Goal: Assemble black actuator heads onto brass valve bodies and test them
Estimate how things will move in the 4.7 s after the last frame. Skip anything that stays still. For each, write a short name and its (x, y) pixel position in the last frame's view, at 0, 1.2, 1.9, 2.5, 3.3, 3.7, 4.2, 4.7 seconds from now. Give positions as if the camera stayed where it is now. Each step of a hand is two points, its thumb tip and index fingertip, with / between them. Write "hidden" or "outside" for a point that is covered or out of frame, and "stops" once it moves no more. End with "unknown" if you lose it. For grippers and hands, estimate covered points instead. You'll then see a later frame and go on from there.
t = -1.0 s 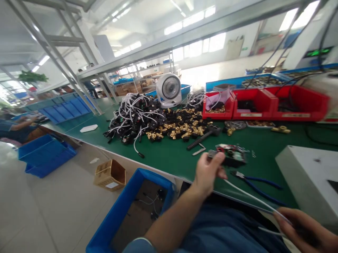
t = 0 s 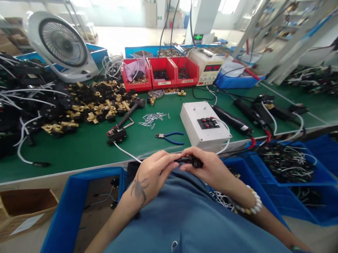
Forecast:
black actuator head with white cable: (117, 136) (117, 136) (117, 136) (117, 136) (117, 136) (130, 136) (138, 135) (138, 135)
brass valve body with black collar: hidden hidden hidden hidden hidden hidden (61, 125) (66, 131)
white test lead with black connector: (196, 162) hidden (196, 158) (199, 160) (188, 166) stops
left hand: (174, 162)/(179, 156) (188, 169)/(187, 172) (170, 163)/(174, 157) (172, 164)/(177, 160) (173, 161)/(172, 153) (134, 139)/(132, 131) (67, 121)/(54, 115) (82, 138)/(77, 133)
right hand: (179, 166)/(179, 155) (179, 170)/(177, 173) (201, 159)/(193, 155) (203, 161)/(195, 159) (201, 113)/(197, 109) (198, 109)/(194, 107) (199, 106)/(200, 115) (198, 107)/(196, 108)

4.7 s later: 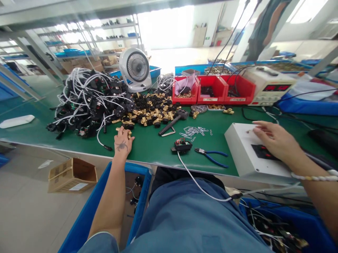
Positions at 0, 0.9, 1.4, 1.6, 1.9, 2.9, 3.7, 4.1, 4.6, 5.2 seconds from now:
brass valve body with black collar: (126, 129) (202, 170) (211, 176) (207, 173) (201, 173) (206, 181) (200, 163) (200, 167) (199, 163) (201, 169)
blue-handled cutting pliers: (208, 155) (208, 155) (208, 155) (208, 155) (206, 154) (233, 162) (235, 185) (229, 182) (225, 182) (224, 181)
left hand: (133, 136)/(131, 132) (217, 190)/(211, 156) (216, 193)/(216, 161) (213, 182)/(211, 163) (196, 166)/(212, 165) (207, 183)/(217, 181) (219, 183)/(201, 147) (223, 186)/(205, 152) (214, 176)/(200, 145) (228, 185)/(207, 160)
right hand: (253, 131)/(248, 132) (206, 175)/(193, 156) (221, 189)/(200, 162) (220, 178)/(205, 159) (208, 156)/(207, 156) (251, 156)/(236, 176) (233, 179)/(207, 196) (220, 172)/(219, 210) (218, 174)/(217, 208) (219, 174)/(214, 208)

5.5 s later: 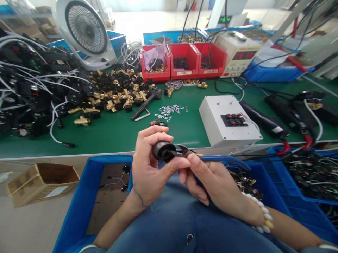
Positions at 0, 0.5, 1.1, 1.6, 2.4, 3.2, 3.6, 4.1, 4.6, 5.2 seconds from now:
black actuator head with white cable: (159, 124) (159, 124) (159, 124) (159, 124) (159, 124) (160, 127) (159, 128) (171, 135) (175, 125) (187, 134)
brass valve body with black collar: (164, 150) (165, 150) (163, 147) (165, 145) (171, 146) (194, 156) (183, 157) (182, 160) (183, 147) (197, 159)
blue-handled cutting pliers: (192, 155) (192, 155) (188, 152) (198, 138) (191, 133) stops
left hand: (192, 160)/(172, 140) (194, 158)/(175, 142) (187, 151)/(172, 141) (181, 153)/(177, 138) (191, 155)/(184, 137) (167, 128)/(160, 123) (146, 117)/(160, 119) (160, 140)/(160, 109) (187, 158)/(166, 112) (200, 166)/(178, 131)
right hand: (187, 150)/(181, 183) (186, 146)/(182, 182) (181, 145)/(178, 179) (191, 126)/(185, 155) (182, 165)/(167, 143) (189, 165)/(192, 144) (189, 164)/(182, 146) (188, 157)/(176, 151) (188, 146)/(179, 137) (209, 120)/(185, 122)

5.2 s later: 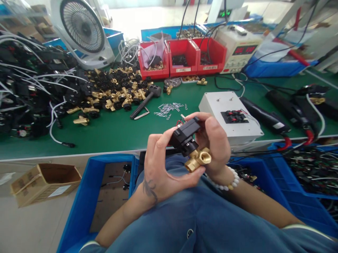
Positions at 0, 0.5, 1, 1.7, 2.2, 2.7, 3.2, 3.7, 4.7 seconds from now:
black actuator head with white cable: (185, 131) (150, 129) (151, 130) (157, 132) (160, 137) (157, 140) (159, 132) (160, 129) (163, 130)
brass valve body with black collar: (196, 156) (159, 135) (160, 136) (167, 141) (172, 151) (172, 155) (167, 143) (167, 139) (169, 141)
blue-handled cutting pliers: (190, 130) (190, 130) (190, 130) (190, 130) (190, 130) (190, 130) (190, 130) (187, 135) (179, 129)
small metal retaining clip: hidden hidden hidden (166, 114) (167, 138) (164, 140) (164, 133) (163, 130) hidden
left hand: (199, 164)/(177, 128) (161, 138)/(147, 126) (162, 139)/(148, 125) (168, 144)/(155, 125) (176, 155)/(160, 125) (177, 158)/(162, 125) (170, 148)/(157, 123) (169, 143)/(157, 124) (172, 145)/(162, 122)
right hand: (208, 117)/(184, 119) (171, 113)/(173, 112) (172, 121)/(171, 119) (166, 116)/(167, 119) (172, 131)/(169, 134) (170, 133)/(166, 139) (176, 129)/(177, 107) (190, 148)/(188, 130) (192, 123)/(186, 119)

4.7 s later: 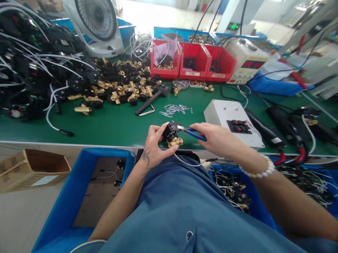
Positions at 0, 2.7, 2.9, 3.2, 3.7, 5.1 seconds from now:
blue-handled cutting pliers: (190, 131) (193, 129) (208, 117) (242, 92) (192, 133) (181, 134)

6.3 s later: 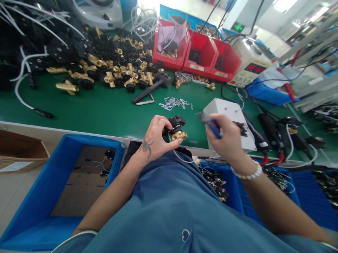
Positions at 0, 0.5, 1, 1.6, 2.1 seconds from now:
blue-handled cutting pliers: (211, 124) (192, 133) (246, 110) (196, 129) (250, 108)
right hand: (210, 122)/(205, 119) (206, 128)/(200, 126) (223, 117)/(219, 113) (206, 128)/(201, 125) (219, 117)/(214, 112)

